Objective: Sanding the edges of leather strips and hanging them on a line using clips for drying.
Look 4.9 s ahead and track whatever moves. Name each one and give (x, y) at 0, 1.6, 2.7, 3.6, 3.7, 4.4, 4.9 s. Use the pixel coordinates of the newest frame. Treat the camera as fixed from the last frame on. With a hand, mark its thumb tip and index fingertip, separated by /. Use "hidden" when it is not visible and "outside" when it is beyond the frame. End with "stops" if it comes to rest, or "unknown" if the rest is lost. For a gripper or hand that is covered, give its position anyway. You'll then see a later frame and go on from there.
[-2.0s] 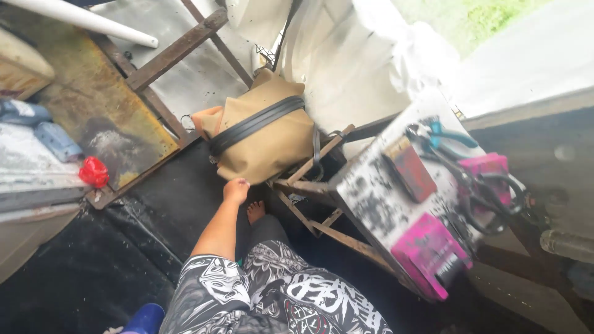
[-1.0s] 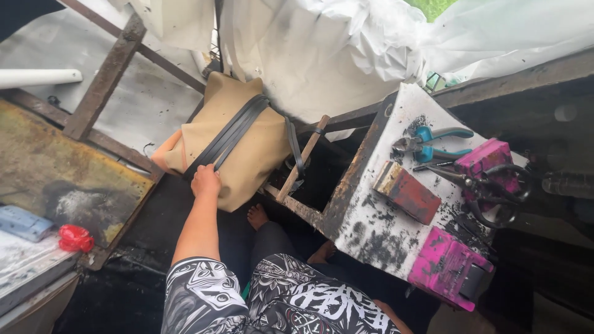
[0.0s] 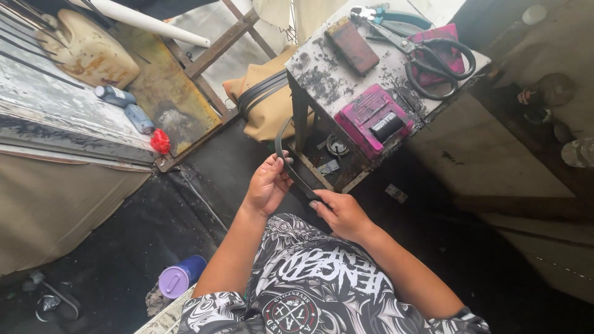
black leather strip: (295, 176) (317, 157) (328, 176) (318, 184) (319, 183) (353, 178) (371, 169)
left hand: (280, 159)/(286, 153) (244, 63)/(246, 55) (233, 56)/(243, 58) (206, 48)/(228, 56) (210, 59)/(222, 61) (332, 171)/(338, 166) (317, 138)/(324, 136)
right hand: (314, 204)/(307, 193) (406, 283)/(403, 275) (431, 313)/(431, 306) (433, 318)/(442, 300) (416, 300)/(419, 279) (366, 193)/(367, 188) (423, 213)/(432, 194)

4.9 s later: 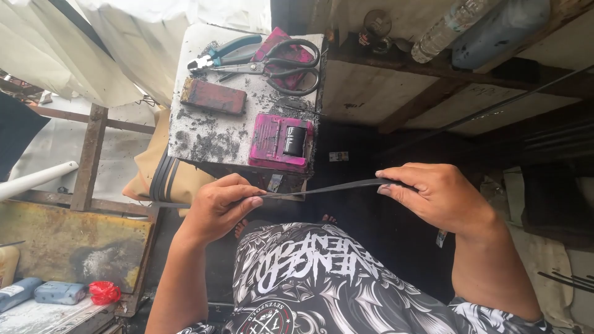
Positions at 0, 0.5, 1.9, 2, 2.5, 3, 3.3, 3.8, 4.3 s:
black leather strip: (320, 190) (311, 181) (209, 132) (202, 125) (187, 125) (194, 130) (188, 130) (181, 131) (178, 130)
left hand: (259, 201)/(262, 193) (242, 196)/(246, 186) (132, 136)/(123, 131) (141, 129)/(132, 121) (270, 141)/(272, 119) (272, 128)/(276, 128) (267, 132)/(272, 131) (256, 135)/(261, 136) (250, 136)/(256, 138)
right hand: (384, 194)/(377, 174) (380, 184)/(374, 165) (319, 144)/(317, 137) (314, 136)/(309, 131) (306, 136)/(303, 129) (306, 142)/(300, 134) (302, 141)/(295, 137) (292, 144)/(285, 144) (286, 143)/(281, 145)

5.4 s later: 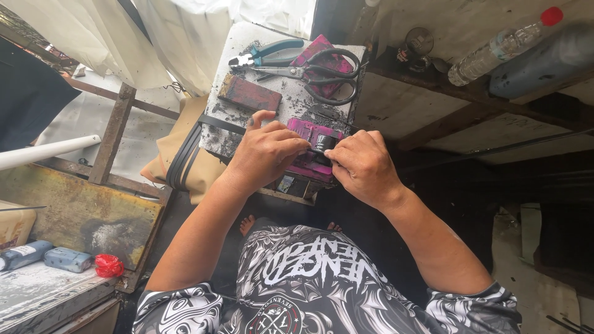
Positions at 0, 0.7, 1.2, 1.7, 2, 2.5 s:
black leather strip: (232, 128) (237, 129) (238, 131) (324, 156) (328, 158) (341, 164)
right hand: (333, 157)/(329, 158) (360, 160)/(356, 166) (391, 171)/(387, 176) (436, 187)/(431, 189) (456, 195)/(454, 198) (496, 213)/(495, 212)

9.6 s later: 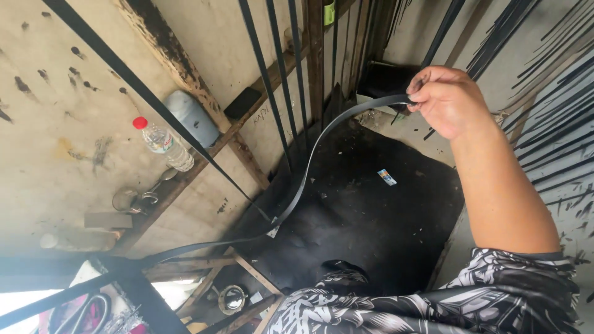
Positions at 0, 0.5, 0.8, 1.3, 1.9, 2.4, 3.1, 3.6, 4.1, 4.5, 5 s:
black leather strip: (277, 223) (287, 237) (325, 270) (344, 228) (442, 174) (421, 140) (446, 119) (463, 130) (490, 111) (566, 115) outside
right hand: (414, 97)/(415, 92) (400, 150)/(388, 150) (399, 189)/(391, 195) (413, 218)/(404, 218) (450, 134)/(447, 129) (456, 88)/(459, 89) (455, 76)/(458, 69) (462, 78)/(465, 72) (498, 70)/(502, 61) outside outside

